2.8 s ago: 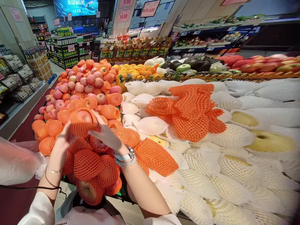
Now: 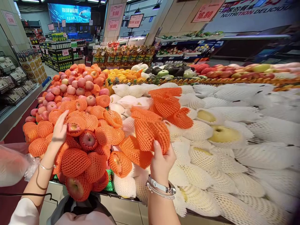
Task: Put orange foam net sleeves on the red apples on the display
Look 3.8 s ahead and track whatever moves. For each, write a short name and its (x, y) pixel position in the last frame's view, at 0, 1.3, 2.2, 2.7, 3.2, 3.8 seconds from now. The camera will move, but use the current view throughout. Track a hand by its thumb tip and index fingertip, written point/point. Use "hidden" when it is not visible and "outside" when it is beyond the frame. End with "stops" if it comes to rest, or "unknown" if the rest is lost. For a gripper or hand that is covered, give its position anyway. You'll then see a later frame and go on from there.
orange foam net sleeve: (154, 135) (98, 173) (89, 148) (90, 155) (93, 154) (96, 166)
left hand: (67, 123)/(70, 112) (90, 172)/(93, 157) (77, 152)/(74, 144) (83, 160)/(79, 142) (84, 161)/(85, 144) (87, 176)/(101, 155)
right hand: (153, 140)/(153, 138) (112, 169)/(111, 162) (107, 155)/(105, 155) (113, 163)/(104, 167) (105, 159)/(101, 166) (102, 174)/(97, 185)

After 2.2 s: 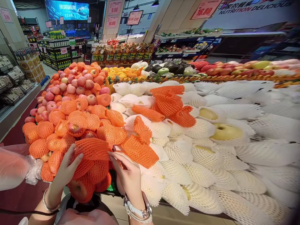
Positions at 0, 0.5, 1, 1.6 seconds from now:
orange foam net sleeve: (92, 150) (94, 157) (97, 156) (101, 170)
left hand: (80, 154)/(75, 145) (85, 162)/(81, 143) (87, 163)/(86, 145) (92, 180)/(105, 157)
right hand: (110, 156)/(108, 156) (117, 164)/(108, 169) (108, 160)/(104, 167) (105, 176)/(101, 188)

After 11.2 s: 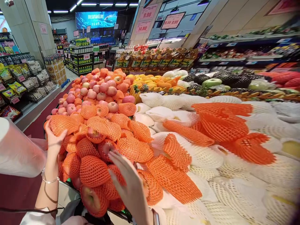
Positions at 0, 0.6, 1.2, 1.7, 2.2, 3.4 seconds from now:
orange foam net sleeve: (64, 124) (86, 113) stops
red apple: (64, 126) (86, 114) stops
orange foam net sleeve: (177, 152) (177, 152) (177, 152) (177, 152) (178, 150) (117, 176)
left hand: (68, 128)/(53, 119) (88, 118)/(76, 104) (85, 116)/(80, 109) (87, 118)/(80, 106) (92, 132)/(94, 120) unknown
right hand: (110, 168)/(106, 156) (83, 181)/(82, 165) (82, 182)/(81, 165) (97, 186)/(95, 167) (194, 158)/(188, 150) (134, 176)/(134, 179)

